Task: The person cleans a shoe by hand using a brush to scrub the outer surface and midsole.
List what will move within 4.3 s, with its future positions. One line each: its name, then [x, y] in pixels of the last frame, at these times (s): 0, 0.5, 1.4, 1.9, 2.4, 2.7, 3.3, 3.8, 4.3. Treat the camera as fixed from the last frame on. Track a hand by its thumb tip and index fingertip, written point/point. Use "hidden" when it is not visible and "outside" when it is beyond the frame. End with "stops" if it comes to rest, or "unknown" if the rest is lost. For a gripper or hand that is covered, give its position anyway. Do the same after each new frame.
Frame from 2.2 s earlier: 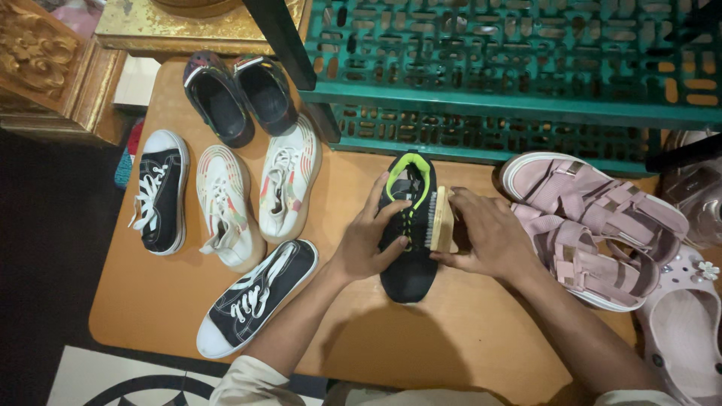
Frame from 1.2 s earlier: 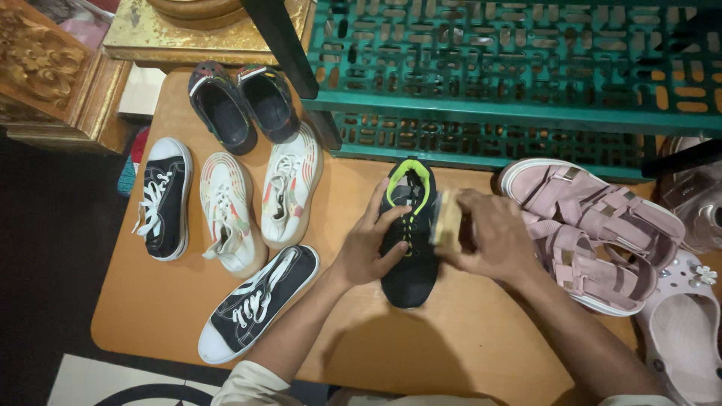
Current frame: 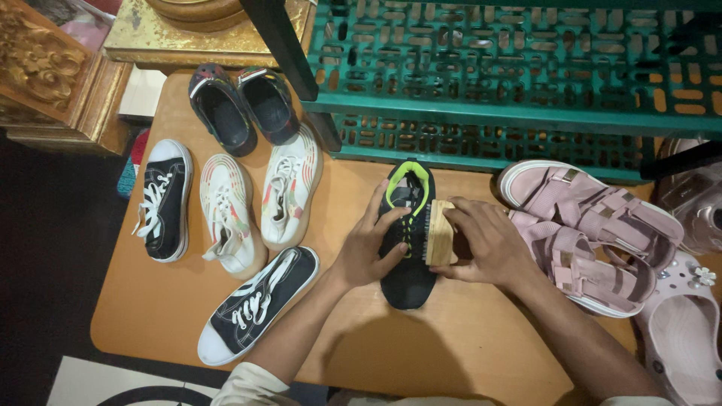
wooden shoe brush: [439, 233] [439, 232] [444, 214] [446, 242] [447, 236] [448, 229] [438, 241] stops
left hand: [404, 246]/[405, 209] [403, 246]/[406, 210] [407, 232]/[409, 193] [406, 256]/[408, 218] [402, 251]/[407, 215] stops
right hand: [433, 271]/[449, 210] [435, 270]/[451, 209] [444, 256]/[454, 192] [442, 282]/[454, 218] [443, 268]/[459, 217] [439, 258]/[463, 207] [434, 279]/[448, 218] stops

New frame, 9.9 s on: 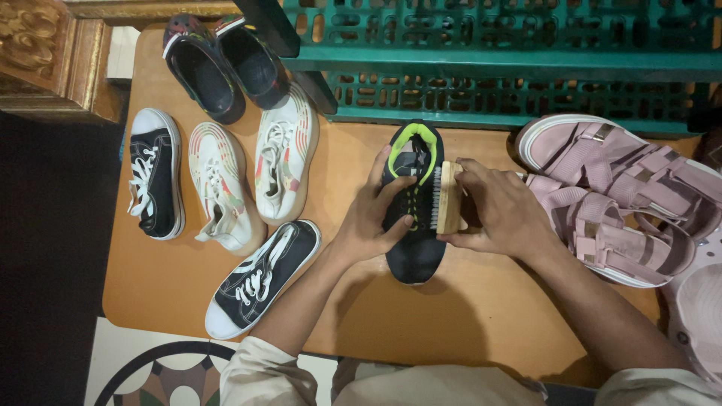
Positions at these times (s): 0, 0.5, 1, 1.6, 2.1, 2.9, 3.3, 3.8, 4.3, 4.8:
right hand: [445, 241]/[462, 174] [445, 244]/[462, 174] [446, 242]/[462, 171] [443, 239]/[463, 159] [443, 239]/[464, 158] [446, 225]/[473, 166] [442, 243]/[457, 181] [443, 233]/[466, 173] [449, 224]/[475, 163] [445, 243]/[461, 178]

